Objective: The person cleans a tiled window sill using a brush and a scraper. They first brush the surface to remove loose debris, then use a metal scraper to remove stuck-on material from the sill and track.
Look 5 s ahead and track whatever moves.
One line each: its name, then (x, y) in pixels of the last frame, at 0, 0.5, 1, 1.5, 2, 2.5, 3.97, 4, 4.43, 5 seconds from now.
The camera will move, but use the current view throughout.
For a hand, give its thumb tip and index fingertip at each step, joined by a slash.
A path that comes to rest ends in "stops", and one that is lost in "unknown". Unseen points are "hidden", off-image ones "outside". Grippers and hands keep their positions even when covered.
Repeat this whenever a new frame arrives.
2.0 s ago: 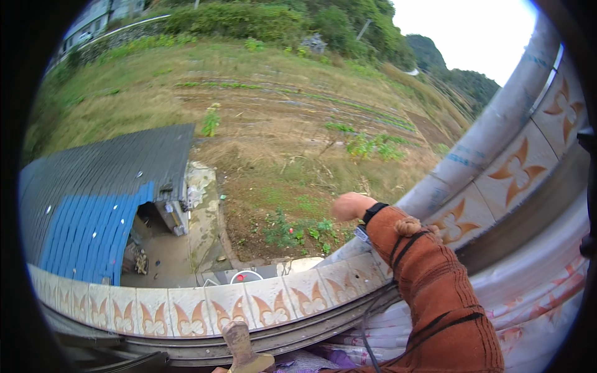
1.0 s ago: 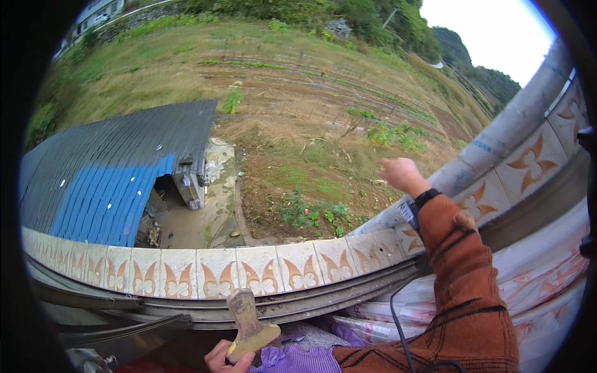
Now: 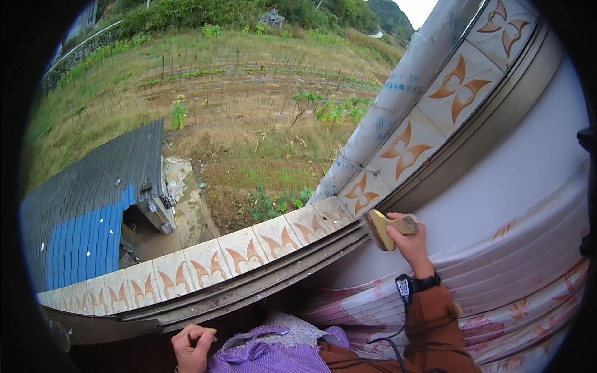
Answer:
wooden-handled paint brush: (387, 228) (368, 227) (503, 112) (377, 210) (504, 43) (354, 217) (364, 227) (361, 232) (365, 235) (360, 238)
thin metal scraper: hidden (189, 343) (196, 341) (195, 341) (194, 341) (193, 341) (198, 350) stops
left hand: (208, 333)/(212, 334) (209, 340)/(213, 341) (215, 337)/(218, 338) (207, 341)/(211, 340) (218, 335)/(221, 335) (209, 339)/(213, 341) (213, 346)/(217, 348) stops
right hand: (385, 228)/(387, 218) (366, 230)/(370, 222) (498, 111)/(509, 101) (376, 214)/(380, 204) (499, 64)/(500, 44) (355, 227)/(351, 219) (366, 234)/(364, 226) (364, 239)/(361, 230) (367, 237)/(367, 235) (357, 234)/(364, 234)

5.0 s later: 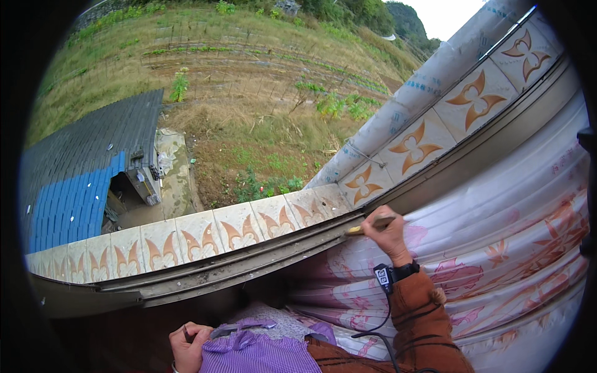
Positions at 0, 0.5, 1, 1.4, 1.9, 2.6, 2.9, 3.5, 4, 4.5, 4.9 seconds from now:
wooden-handled paint brush: (367, 228) (362, 233) (331, 251) (365, 230) (370, 228) (370, 212) (367, 217) (368, 215) (306, 238) (369, 222) (351, 227)
thin metal scraper: (188, 335) (192, 332) (200, 326) (196, 332) (195, 333) (200, 329) (200, 331) (201, 336) (197, 336) (201, 338) (203, 339)
left hand: (203, 329)/(207, 332) (208, 327)/(213, 329) (218, 322)/(222, 324) (213, 327)/(218, 329) (213, 328)/(217, 330) (217, 325)/(221, 327) (216, 326)/(219, 327) (216, 330)/(219, 330) (215, 333)/(218, 333) (218, 334)/(221, 335) (221, 335)/(224, 336)
right hand: (364, 224)/(371, 224) (359, 231)/(369, 231) (329, 246)/(344, 242) (361, 227)/(373, 224) (370, 222)/(384, 218) (366, 209)/(377, 207) (361, 213)/(370, 215) (376, 203)/(386, 202) (307, 226)/(328, 224) (379, 210)/(391, 210) (355, 215)/(370, 214)

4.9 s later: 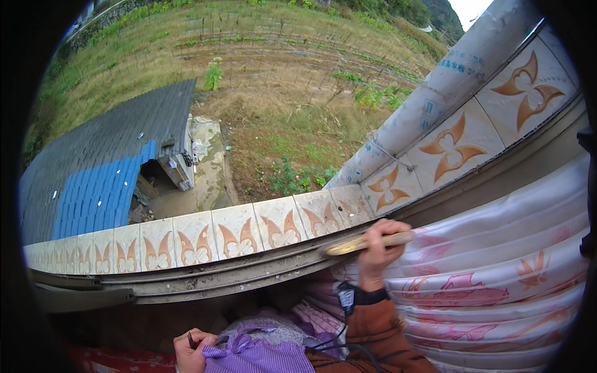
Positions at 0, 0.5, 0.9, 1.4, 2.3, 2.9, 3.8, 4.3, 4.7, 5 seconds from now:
wooden-handled paint brush: (365, 243) (340, 247) (330, 258) (370, 230) (356, 189) (341, 197) (220, 189) (190, 204) (512, 25) (436, 105)
thin metal scraper: (191, 340) (188, 345) (186, 344) (184, 340) (177, 332) (175, 338) (173, 346) hidden hidden hidden
left hand: (210, 339)/(213, 340) (205, 342)/(209, 343) (202, 340)/(207, 341) (201, 336)/(206, 338) (194, 328)/(198, 329) (191, 333)/(195, 334) (188, 340)/(191, 341) (182, 337)/(184, 337) (185, 325)/(189, 324) (189, 315)/(192, 315)
right hand: (372, 228)/(390, 229) (348, 230)/(370, 231) (331, 240)/(351, 244) (372, 215)/(389, 217) (349, 192)/(351, 187) (345, 197)/(351, 187) (215, 182)/(208, 172) (180, 198)/(179, 185) (510, 49)/(508, 24) (437, 112)/(438, 104)

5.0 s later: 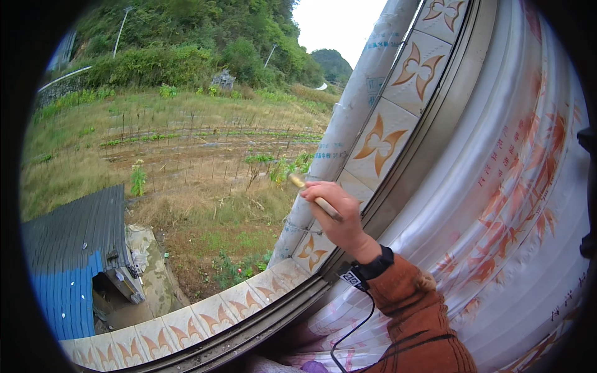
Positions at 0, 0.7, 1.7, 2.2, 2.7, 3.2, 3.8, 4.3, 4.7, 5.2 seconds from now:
wooden-handled paint brush: (311, 194) (301, 252) (328, 259) (320, 273) (289, 244) (321, 266) (322, 267) (324, 269) (309, 280) (291, 297)
right hand: (313, 197)/(311, 194) (302, 258)/(301, 255) (324, 259)/(328, 256) (320, 265)/(323, 262) (272, 271)/(272, 266) (318, 255)/(329, 246) (324, 253)/(332, 240) (336, 252)/(344, 247) (319, 265)/(330, 260) (303, 283)/(316, 278)

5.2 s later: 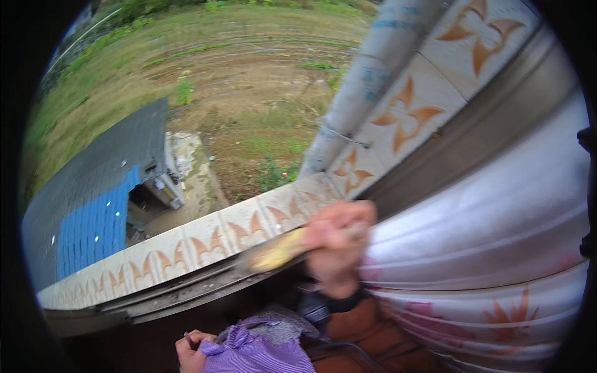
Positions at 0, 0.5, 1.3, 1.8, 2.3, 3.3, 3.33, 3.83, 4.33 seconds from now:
wooden-handled paint brush: (294, 246) (302, 231) (344, 235) (259, 272) (358, 234) (188, 309) (186, 311) (318, 235) (280, 255)
thin metal scraper: (189, 339) (181, 357) (178, 353) (180, 353) (184, 351) (163, 371) (162, 371) (163, 366) (166, 362)
left hand: (209, 337)/(212, 339) (197, 352)/(201, 353) (196, 348)/(198, 352) (196, 348)/(198, 352) (200, 347)/(203, 349) (177, 364)/(179, 366) (176, 364)/(179, 366) (176, 359)/(178, 359) (180, 355)/(182, 357)
right hand: (319, 227)/(340, 223) (300, 212)/(324, 214) (359, 214)/(380, 221) (251, 262)/(276, 262) (398, 209)/(412, 212) (179, 288)/(204, 290) (176, 290)/(201, 292) (327, 198)/(345, 203) (289, 229)/(312, 234)

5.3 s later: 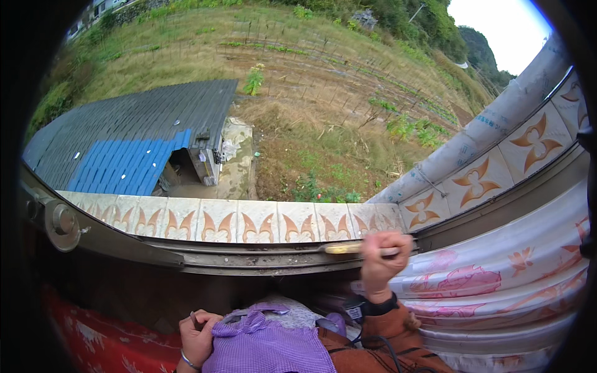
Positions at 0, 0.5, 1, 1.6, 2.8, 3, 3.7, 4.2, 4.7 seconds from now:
wooden-handled paint brush: (358, 249) (318, 266) (173, 244) (232, 259) (286, 260) (325, 242) (402, 238) (401, 243) (404, 247)
thin metal scraper: (195, 321) (182, 326) (159, 335) (163, 335) (180, 334) (187, 327) (204, 312) (218, 309) (224, 290)
left hand: (215, 318)/(219, 320) (202, 323)/(205, 324) (177, 330)/(181, 330) (180, 329)/(184, 329) (199, 328)/(203, 329) (206, 322)/(211, 322) (224, 309)/(229, 311) (237, 303)/(242, 305) (216, 278)/(254, 269)
right hand: (366, 237)/(385, 246) (317, 242)/(340, 247) (168, 243)/(171, 231) (224, 248)/(227, 241) (291, 232)/(294, 224) (353, 204)/(353, 200) (367, 263)/(374, 255) (381, 274)/(379, 255) (352, 290)/(348, 278)

